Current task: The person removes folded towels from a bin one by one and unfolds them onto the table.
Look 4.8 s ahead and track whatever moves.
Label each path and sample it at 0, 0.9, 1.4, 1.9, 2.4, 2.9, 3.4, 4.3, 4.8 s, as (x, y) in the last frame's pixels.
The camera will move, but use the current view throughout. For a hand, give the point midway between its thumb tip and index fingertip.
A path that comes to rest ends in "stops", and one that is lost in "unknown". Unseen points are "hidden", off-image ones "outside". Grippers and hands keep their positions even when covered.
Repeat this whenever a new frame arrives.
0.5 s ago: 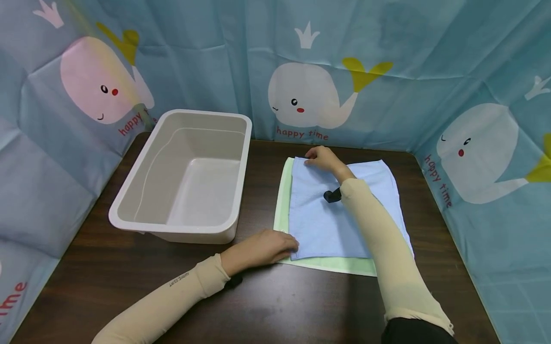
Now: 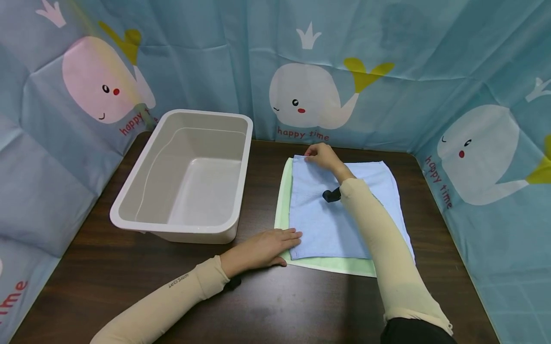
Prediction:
right hand: (300, 157) (300, 154) (323, 155) (379, 178) (402, 219) (404, 242) (409, 243) (412, 259) (408, 231)

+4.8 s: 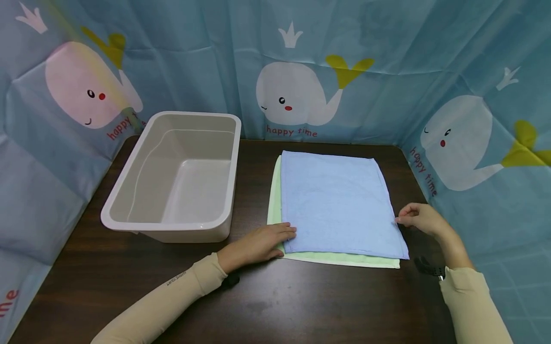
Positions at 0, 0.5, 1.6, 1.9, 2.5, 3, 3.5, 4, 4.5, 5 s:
right hand: (395, 220) (371, 177) (367, 171) unknown

